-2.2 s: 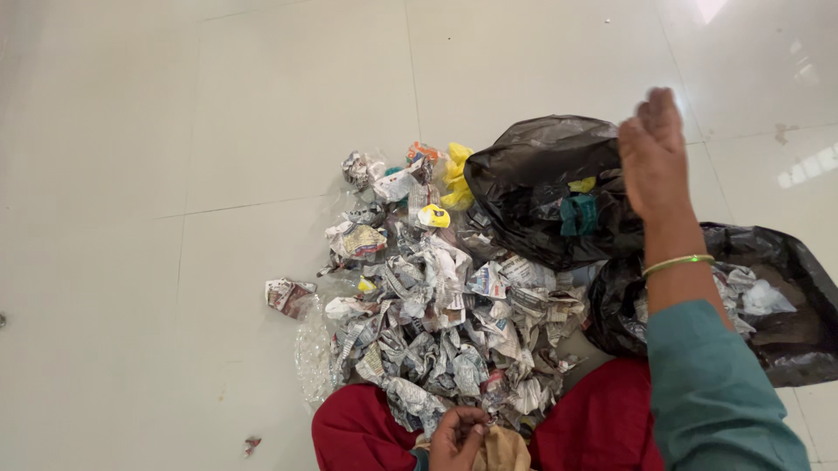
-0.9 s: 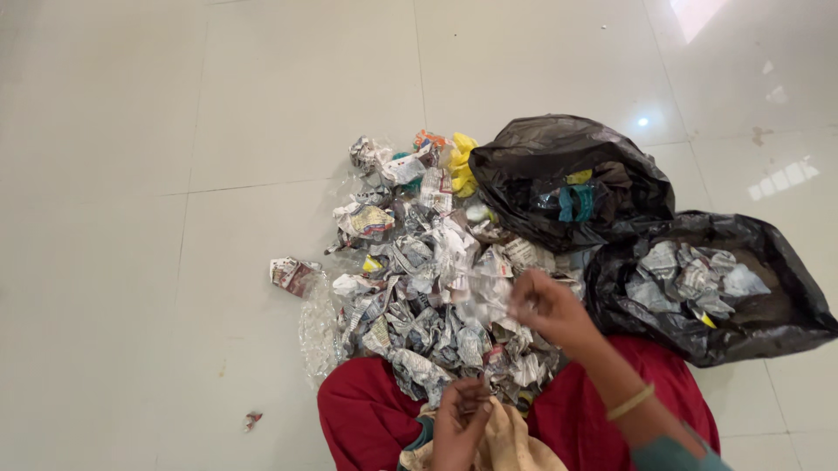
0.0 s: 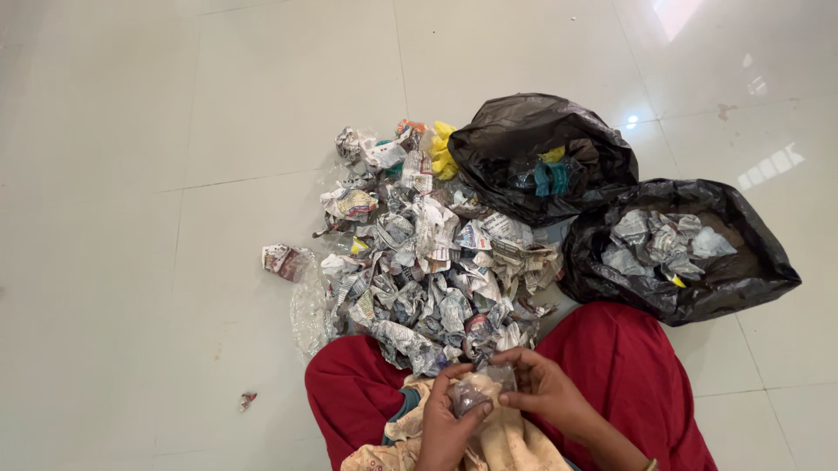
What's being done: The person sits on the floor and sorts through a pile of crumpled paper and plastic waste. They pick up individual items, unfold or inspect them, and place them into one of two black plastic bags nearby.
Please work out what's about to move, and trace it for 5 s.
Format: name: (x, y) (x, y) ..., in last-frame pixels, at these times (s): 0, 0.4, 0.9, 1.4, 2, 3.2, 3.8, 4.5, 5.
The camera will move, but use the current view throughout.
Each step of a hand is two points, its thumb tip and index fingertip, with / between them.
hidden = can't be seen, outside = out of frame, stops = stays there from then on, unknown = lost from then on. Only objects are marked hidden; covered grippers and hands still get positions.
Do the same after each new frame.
clear plastic wrapper: (481, 387) (495, 358) (485, 370) (488, 369) (508, 369) (498, 353) (494, 366) (495, 393) (507, 375)
left hand: (490, 406)/(471, 369) (487, 392)/(465, 353) (487, 388)/(479, 363) (495, 386)/(480, 355) (506, 388)/(488, 350) (484, 373)/(467, 341) (488, 374)/(472, 344) (485, 377)/(484, 368) (466, 357)/(455, 334)
right hand: (503, 400)/(493, 363) (507, 371)/(514, 342) (503, 371)/(496, 342) (500, 368)/(499, 348) (518, 355)/(516, 346) (522, 361)/(520, 331) (518, 373)/(511, 349) (516, 376)/(506, 360) (524, 381)/(511, 359)

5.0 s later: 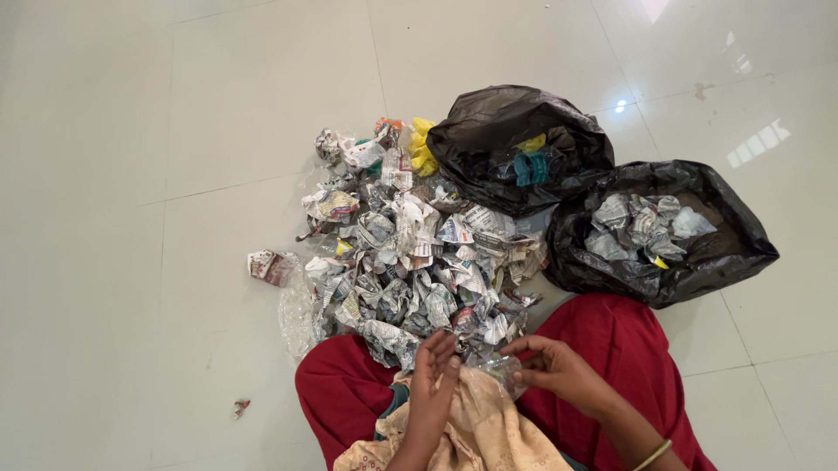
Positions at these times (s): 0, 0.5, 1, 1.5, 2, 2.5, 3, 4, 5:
clear plastic wrapper: (495, 372) (538, 131) (505, 142) stops
newspaper piece with blue print: (440, 304) (440, 304) (440, 304) (440, 304) (440, 304) (439, 301) (462, 340) (453, 338) (478, 363)
left hand: (456, 355)/(445, 332) (443, 358)/(439, 341) (452, 362)/(450, 345) (451, 361)/(450, 346) (451, 362)/(453, 350) (452, 365)/(453, 351) (467, 363)/(444, 331) (429, 340)/(437, 342) (484, 355)/(470, 340)
right hand: (514, 376)/(501, 355) (564, 225)/(574, 201) (514, 326)/(510, 310) (504, 341)/(499, 327) (490, 338)/(487, 320) (450, 328)/(445, 305) (491, 345)/(487, 334) (491, 354)/(505, 350) (501, 347)/(503, 346)

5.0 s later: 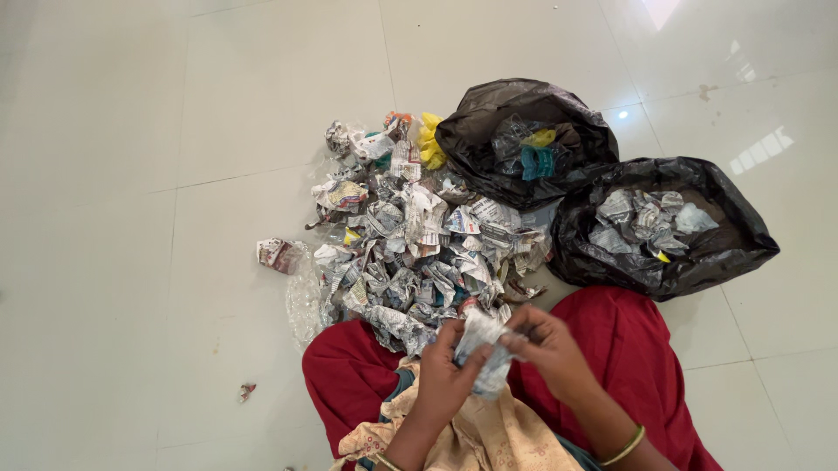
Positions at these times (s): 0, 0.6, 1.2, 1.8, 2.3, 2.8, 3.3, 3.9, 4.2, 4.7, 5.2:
newspaper piece with blue print: (484, 351) (515, 300) (446, 322) (472, 337) (482, 323) (485, 319) (478, 306) (486, 328) (486, 350) (494, 337) (479, 318)
left hand: (490, 346)/(475, 331) (456, 345)/(454, 341) (372, 294)/(374, 288) (446, 294)/(446, 291) (378, 283)/(376, 280) (461, 324)/(426, 282) (461, 341)/(442, 286) (442, 327)/(437, 325) (427, 318)/(427, 316) (450, 335)/(427, 288) (466, 359)/(458, 300)
right hand: (506, 339)/(508, 339) (587, 265)/(598, 254) (554, 323)/(561, 305) (495, 341)/(490, 330) (528, 312)/(522, 304) (529, 306)/(519, 281) (519, 336)/(517, 284) (532, 313)/(532, 310) (527, 308)/(522, 303) (538, 297)/(536, 266) (529, 325)/(539, 270)

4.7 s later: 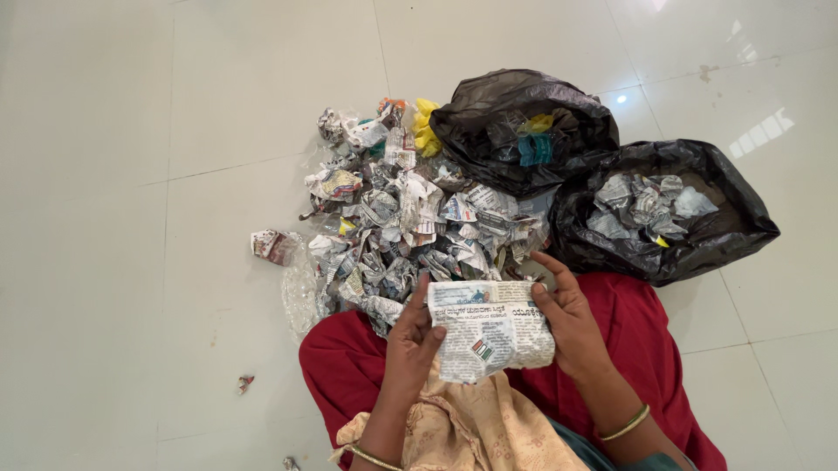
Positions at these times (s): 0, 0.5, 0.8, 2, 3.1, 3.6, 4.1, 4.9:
newspaper piece with blue print: (490, 327) (474, 307) (480, 320) (490, 322) (485, 352) (480, 351) (485, 350) (556, 284)
left hand: (447, 326)/(423, 279) (463, 349)/(454, 291) (459, 345)/(456, 297) (492, 351)/(494, 327) (486, 362)/(479, 340) (482, 360)/(475, 338) (474, 356)/(474, 343) (469, 350)/(462, 321)
right hand: (534, 287)/(532, 256) (525, 315)/(535, 259) (520, 331)/(510, 309) (506, 339)/(490, 313) (490, 355)/(483, 347) (493, 355)/(493, 347) (495, 365)/(487, 338) (586, 305)/(583, 296)

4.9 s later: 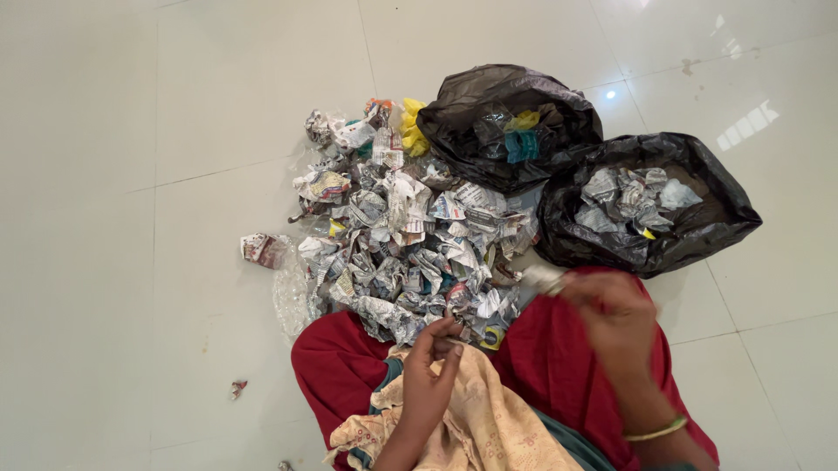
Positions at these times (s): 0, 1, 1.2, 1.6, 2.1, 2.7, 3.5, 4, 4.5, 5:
newspaper piece with blue print: (545, 280) (564, 208) stops
yellow and white paper scrap: hidden hidden hidden hidden (495, 267) (639, 208) stops
white cloth-like tissue: (488, 304) (488, 304) (488, 304) (488, 304) (488, 304) (488, 304) (480, 305) (463, 321) (452, 334) (437, 321)
left hand: (460, 348)/(452, 319) (458, 346)/(459, 331) (455, 348)/(458, 332) (447, 352)/(447, 337) (456, 349)/(459, 333) (458, 350)/(461, 334) (452, 350)/(453, 335) (471, 348)/(453, 315) (452, 344)/(446, 323) (409, 330)/(398, 306)
right hand: (574, 300)/(571, 291) (511, 308)/(506, 290) (498, 295)/(498, 273) (478, 279)/(481, 263) (504, 291)/(503, 271) (614, 251)/(629, 233) (494, 318)/(492, 301) (486, 333)/(480, 319) (475, 343)/(468, 328) (485, 334)/(484, 318)

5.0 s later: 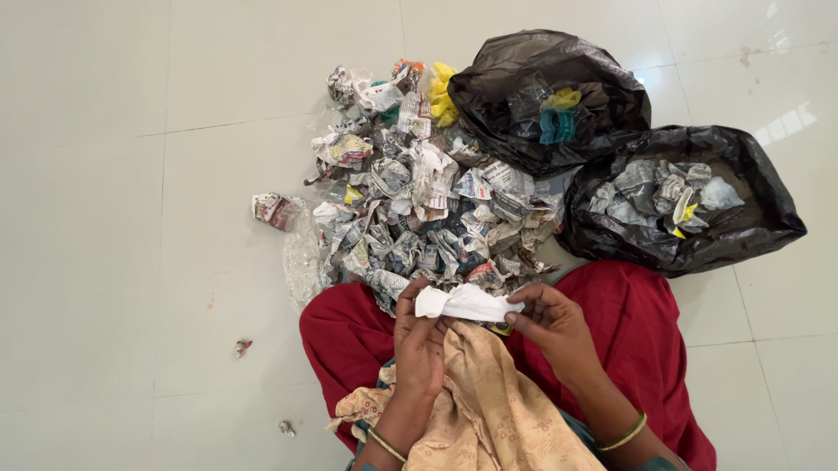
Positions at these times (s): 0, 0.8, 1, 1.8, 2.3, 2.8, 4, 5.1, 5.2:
white cloth-like tissue: (467, 304) (481, 310) (489, 298) (510, 309) (484, 313) (484, 301) (486, 274) (467, 329) (474, 330)
left hand: (433, 309)/(423, 284) (462, 322)/(441, 285) (459, 311)/(453, 302) (476, 297)/(459, 261) (468, 290)/(457, 288) (446, 282)/(441, 274) (412, 283)/(406, 266) (432, 287)/(405, 253) (476, 312)/(458, 262)
right hand: (510, 319)/(510, 304) (516, 306)/(516, 305) (530, 297)/(528, 300) (527, 298)/(517, 291) (493, 342)/(489, 285) (519, 316)/(510, 295) (548, 271)/(556, 246) (506, 315)/(489, 309) (507, 312)/(492, 305)

